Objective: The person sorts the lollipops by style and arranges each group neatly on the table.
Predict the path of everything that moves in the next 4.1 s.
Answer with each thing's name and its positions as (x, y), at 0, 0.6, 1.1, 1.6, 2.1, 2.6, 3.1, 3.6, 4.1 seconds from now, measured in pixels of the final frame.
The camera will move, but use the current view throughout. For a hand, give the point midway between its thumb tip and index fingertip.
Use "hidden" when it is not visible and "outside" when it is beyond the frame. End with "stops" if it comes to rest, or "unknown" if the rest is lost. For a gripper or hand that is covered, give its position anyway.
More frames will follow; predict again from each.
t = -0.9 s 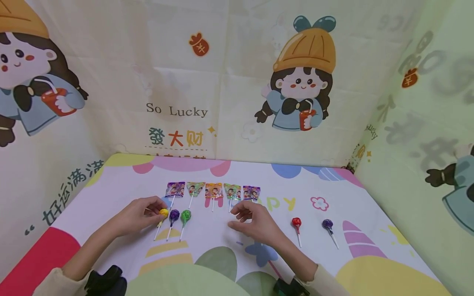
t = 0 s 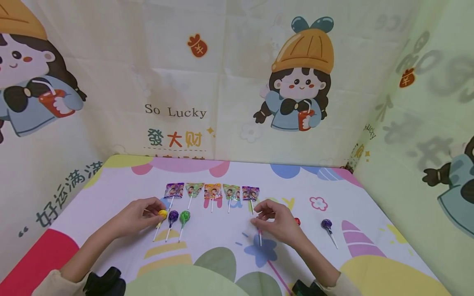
pink round lollipop: (259, 224) (259, 222) (259, 223) (259, 222) (259, 221) (257, 218) (246, 214) (235, 212) (223, 210)
right hand: (253, 219) (259, 221) (258, 224) (258, 225) (258, 224) (255, 222) (244, 217) (233, 215) (220, 212)

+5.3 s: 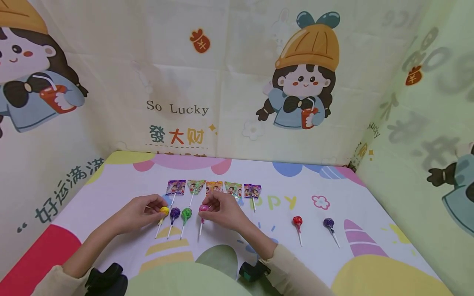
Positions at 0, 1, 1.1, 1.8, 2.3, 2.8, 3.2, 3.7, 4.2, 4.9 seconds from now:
right hand: (200, 212) (193, 216) (194, 216) (197, 214) (207, 214) (219, 216) (228, 216) (241, 215) (250, 213) (269, 213)

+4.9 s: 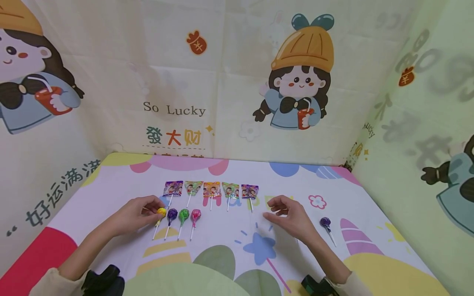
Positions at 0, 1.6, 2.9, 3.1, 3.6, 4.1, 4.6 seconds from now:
red round lollipop: hidden (294, 221) (294, 220) (293, 219) (286, 214) (279, 213) (270, 211)
right hand: (266, 213) (294, 222) (292, 222) (292, 221) (285, 217) (276, 214) (267, 213)

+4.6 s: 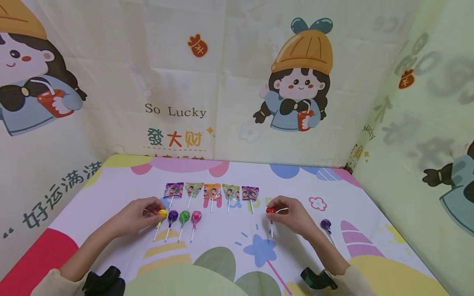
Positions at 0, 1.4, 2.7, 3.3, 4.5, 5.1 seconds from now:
red round lollipop: (270, 212) (245, 211) (222, 212) (213, 214) (209, 217) (209, 218)
right hand: (268, 214) (242, 214) (218, 215) (209, 217) (206, 217) (216, 218)

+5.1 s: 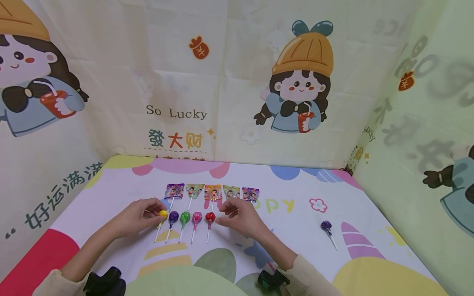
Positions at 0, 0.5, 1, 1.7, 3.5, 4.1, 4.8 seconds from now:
right hand: (217, 219) (228, 220) (238, 220) (253, 219) (293, 216) (307, 218) (322, 219)

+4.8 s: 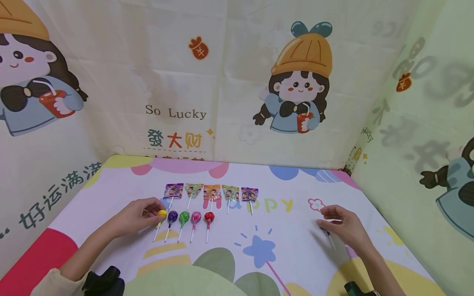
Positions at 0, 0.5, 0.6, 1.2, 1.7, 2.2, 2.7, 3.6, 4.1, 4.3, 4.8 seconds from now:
purple round lollipop: (326, 228) (325, 226) (325, 226) (324, 225) (324, 225) (322, 221) (314, 217) (298, 213) (289, 213) (285, 212) (276, 211)
right hand: (321, 219) (325, 223) (325, 224) (324, 228) (324, 227) (320, 224) (313, 220) (296, 215) (287, 215) (283, 214) (274, 212)

